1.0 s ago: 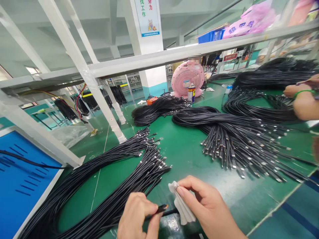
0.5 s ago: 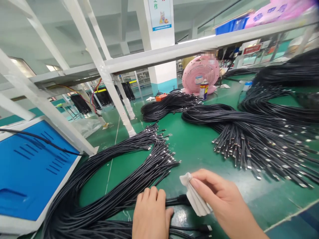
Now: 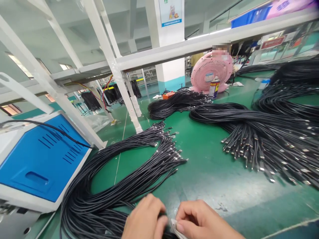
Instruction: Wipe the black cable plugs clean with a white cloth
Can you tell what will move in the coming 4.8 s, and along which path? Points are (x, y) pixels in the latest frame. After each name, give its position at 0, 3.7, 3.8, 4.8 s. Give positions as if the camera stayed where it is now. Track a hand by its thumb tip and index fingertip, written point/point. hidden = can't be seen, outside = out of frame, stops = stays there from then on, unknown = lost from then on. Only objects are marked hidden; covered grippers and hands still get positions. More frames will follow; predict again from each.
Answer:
white cloth: (177, 230) (196, 195) (197, 186) (209, 190)
right hand: (178, 226)/(181, 232) (191, 172)/(188, 184) (194, 169)/(191, 181) (203, 170)/(199, 182)

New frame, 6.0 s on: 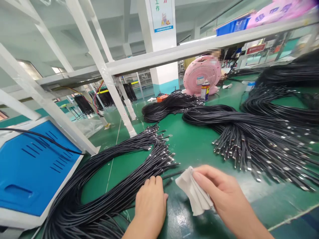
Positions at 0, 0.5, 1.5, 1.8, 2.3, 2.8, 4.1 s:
white cloth: (195, 192) (186, 205) (186, 199) (177, 221) (178, 216) (179, 214) (176, 220)
black cable with plug: (167, 183) (162, 188) (166, 195) (164, 201) (166, 201) (169, 202) (165, 205)
left hand: (162, 195)/(164, 189) (164, 192)/(170, 189) (166, 198)/(166, 196) (165, 206)/(167, 207) (162, 207)/(165, 201) (168, 211)/(169, 202) (164, 210)/(168, 204)
right hand: (192, 171)/(191, 179) (181, 182)/(181, 194) (181, 180)/(178, 189) (173, 192)/(170, 204) (170, 190)/(170, 205) (173, 194)/(170, 202) (170, 197)/(167, 207)

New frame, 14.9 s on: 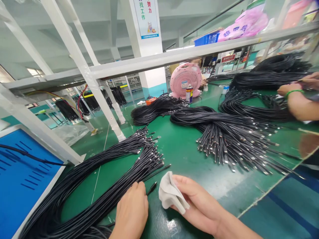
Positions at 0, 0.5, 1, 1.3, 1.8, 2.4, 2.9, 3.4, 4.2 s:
white cloth: (171, 193) (162, 197) (156, 207) (155, 208) (153, 207) (155, 208) (152, 210) (152, 201) (149, 207)
black cable with plug: (152, 189) (144, 195) (146, 200) (145, 201) (144, 200) (143, 197) (138, 196) (136, 198) (138, 200)
left hand: (139, 194)/(145, 196) (145, 198)/(149, 202) (147, 202)/(151, 211) (145, 204)/(148, 199) (144, 206)/(146, 199) (141, 202)/(144, 213) (139, 199)/(139, 216) (137, 198)/(140, 214) (140, 198)/(141, 216)
right hand: (170, 177)/(171, 189) (157, 182)/(158, 190) (152, 189)/(151, 200) (150, 188)/(149, 200) (149, 187)/(149, 197) (149, 188)/(150, 199) (148, 188)/(147, 201) (147, 185)/(147, 195) (146, 187)/(145, 199)

